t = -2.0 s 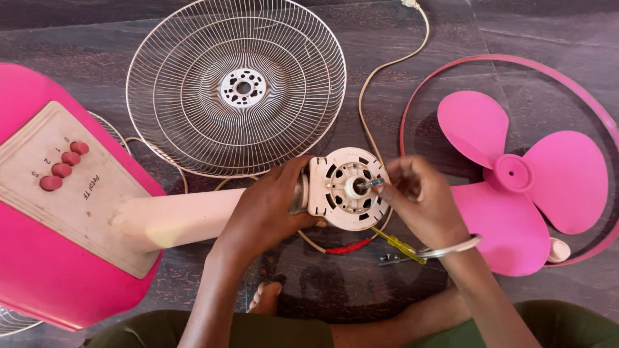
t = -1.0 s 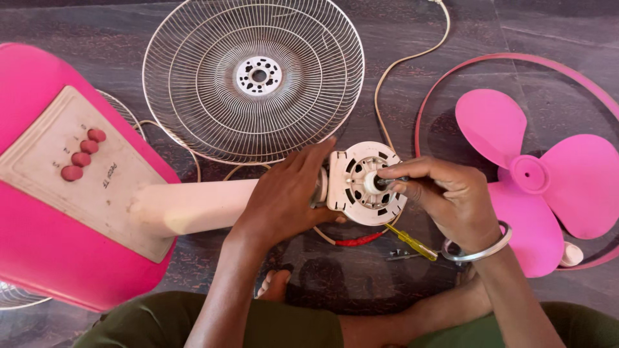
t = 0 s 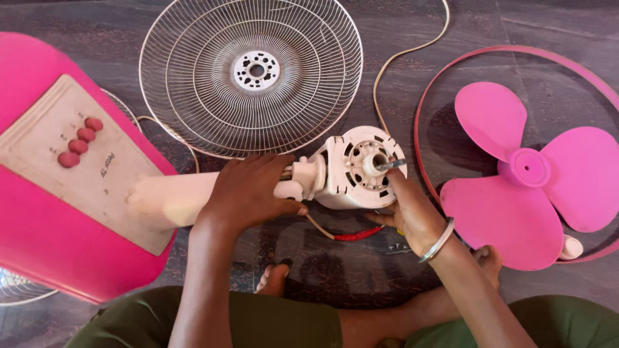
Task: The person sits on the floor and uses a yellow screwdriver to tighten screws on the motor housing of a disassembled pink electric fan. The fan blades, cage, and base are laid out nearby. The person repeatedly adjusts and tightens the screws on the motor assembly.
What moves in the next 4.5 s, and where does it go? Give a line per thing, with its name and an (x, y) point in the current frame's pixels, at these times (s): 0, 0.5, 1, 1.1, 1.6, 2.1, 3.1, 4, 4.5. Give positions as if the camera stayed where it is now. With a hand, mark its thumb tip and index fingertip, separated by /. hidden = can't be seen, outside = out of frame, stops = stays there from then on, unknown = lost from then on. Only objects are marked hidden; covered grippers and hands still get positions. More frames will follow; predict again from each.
pink and white table fan body with motor housing: (162, 201) (162, 202) (167, 205) (170, 209) (170, 205) (176, 207) (177, 208) (179, 212) (175, 205)
left hand: (300, 215)/(289, 157) (320, 206)/(284, 172) (319, 218)/(286, 181) (321, 218)/(288, 179) (299, 217)/(265, 183) (301, 214)/(265, 183) (301, 220)/(268, 195) (302, 227)/(266, 194) (348, 231)/(332, 143)
right hand: (390, 170)/(371, 172) (389, 162)/(374, 168) (387, 166)/(376, 167) (388, 165)/(378, 161) (395, 148)/(380, 141) (389, 146)/(381, 141) (386, 152)/(379, 146) (379, 149)/(372, 146) (394, 155)/(379, 148)

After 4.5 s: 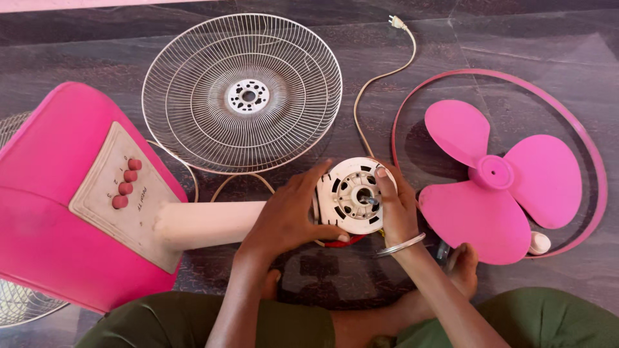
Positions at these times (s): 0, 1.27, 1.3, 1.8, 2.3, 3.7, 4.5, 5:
left hand: (345, 242)/(327, 162) (345, 246)/(325, 178) (345, 246)/(325, 178) (348, 244)/(336, 172) (348, 249)/(327, 166) (313, 244)/(291, 170) (341, 192)/(321, 191) (339, 188)/(317, 185)
right hand: (382, 171)/(369, 164) (387, 182)/(385, 178) (391, 181)/(385, 176) (391, 179)/(386, 178) (386, 182)/(387, 182) (373, 164)/(356, 169) (366, 172)/(359, 170) (366, 193)/(368, 172)

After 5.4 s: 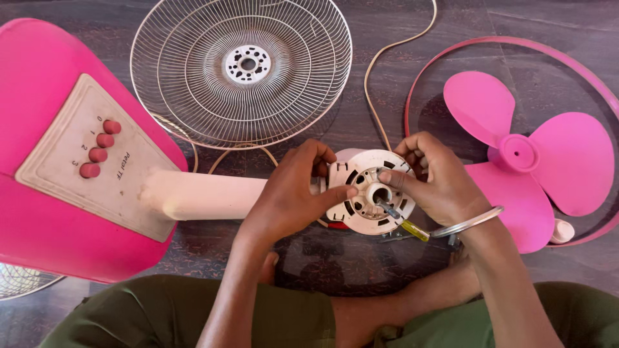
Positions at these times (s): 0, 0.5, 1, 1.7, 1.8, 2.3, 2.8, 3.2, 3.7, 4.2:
left hand: (355, 195)/(331, 164) (343, 220)/(332, 160) (351, 208)/(330, 168) (355, 174)/(326, 172) (356, 172)/(326, 171) (354, 172)/(326, 171) (352, 173)/(324, 168) (345, 166)/(323, 162) (369, 232)/(339, 145) (368, 237)/(338, 137)
right hand: (382, 178)/(396, 161) (385, 178)/(398, 162) (392, 179)/(401, 176) (389, 177)/(398, 172) (388, 177)/(401, 171) (390, 174)/(401, 180) (388, 174)/(401, 177) (403, 179)/(403, 180) (395, 189)/(399, 184) (394, 187)/(399, 183)

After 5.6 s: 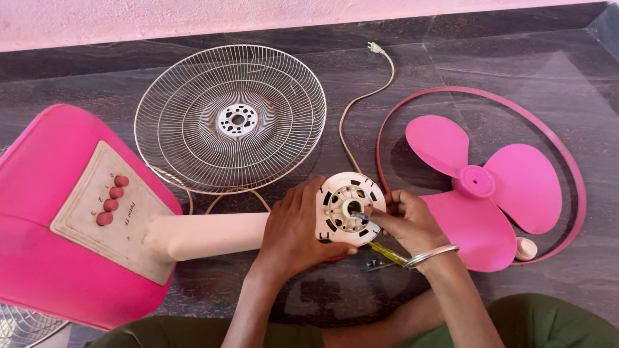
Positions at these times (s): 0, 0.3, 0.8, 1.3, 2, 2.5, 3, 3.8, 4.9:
left hand: (353, 254)/(320, 177) (361, 225)/(340, 183) (359, 216)/(356, 198) (358, 219)/(341, 178) (321, 191)/(301, 207) (306, 187)/(302, 200) (310, 181)/(311, 204) (315, 191)/(308, 205) (311, 186)/(311, 187)

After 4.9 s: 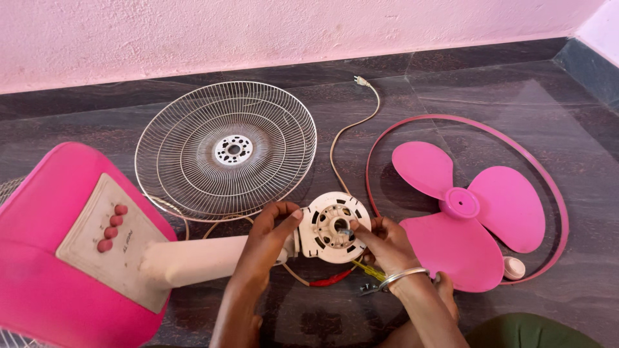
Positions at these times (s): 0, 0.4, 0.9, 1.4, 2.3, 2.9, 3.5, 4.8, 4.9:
left hand: (300, 209)/(301, 210) (328, 260)/(291, 189) (327, 259)/(284, 186) (327, 263)/(285, 190) (326, 263)/(294, 192) (339, 246)/(333, 215) (341, 237)/(332, 212) (331, 227)/(332, 216) (330, 226)/(331, 215)
right hand: (353, 225)/(363, 232) (359, 218)/(366, 226) (357, 229)/(364, 257) (353, 229)/(369, 258) (349, 232)/(341, 218) (347, 228)/(341, 217) (347, 229)/(342, 219) (346, 225)/(341, 211) (348, 226)/(343, 211)

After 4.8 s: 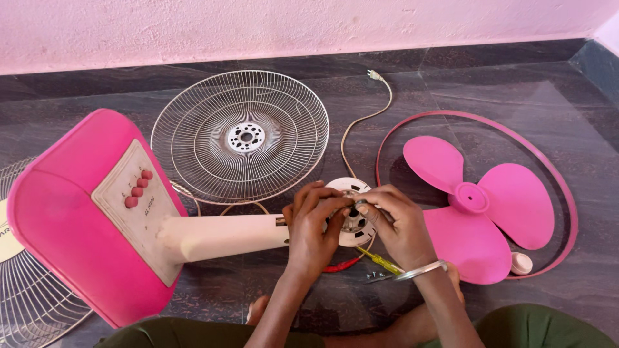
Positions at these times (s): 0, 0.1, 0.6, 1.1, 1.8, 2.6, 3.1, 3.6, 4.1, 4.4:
left hand: (346, 212)/(348, 201) (345, 211)/(346, 200) (349, 207)/(347, 200) (347, 206)/(342, 201) (356, 224)/(350, 197) stops
right hand: (361, 210)/(357, 197) (363, 212)/(358, 198) (363, 216)/(363, 207) (364, 215)/(359, 191) (355, 214)/(360, 201) (361, 212)/(358, 200) (363, 213)/(356, 196) (356, 217)/(362, 199) (359, 209)/(371, 206) (367, 212)/(370, 187)

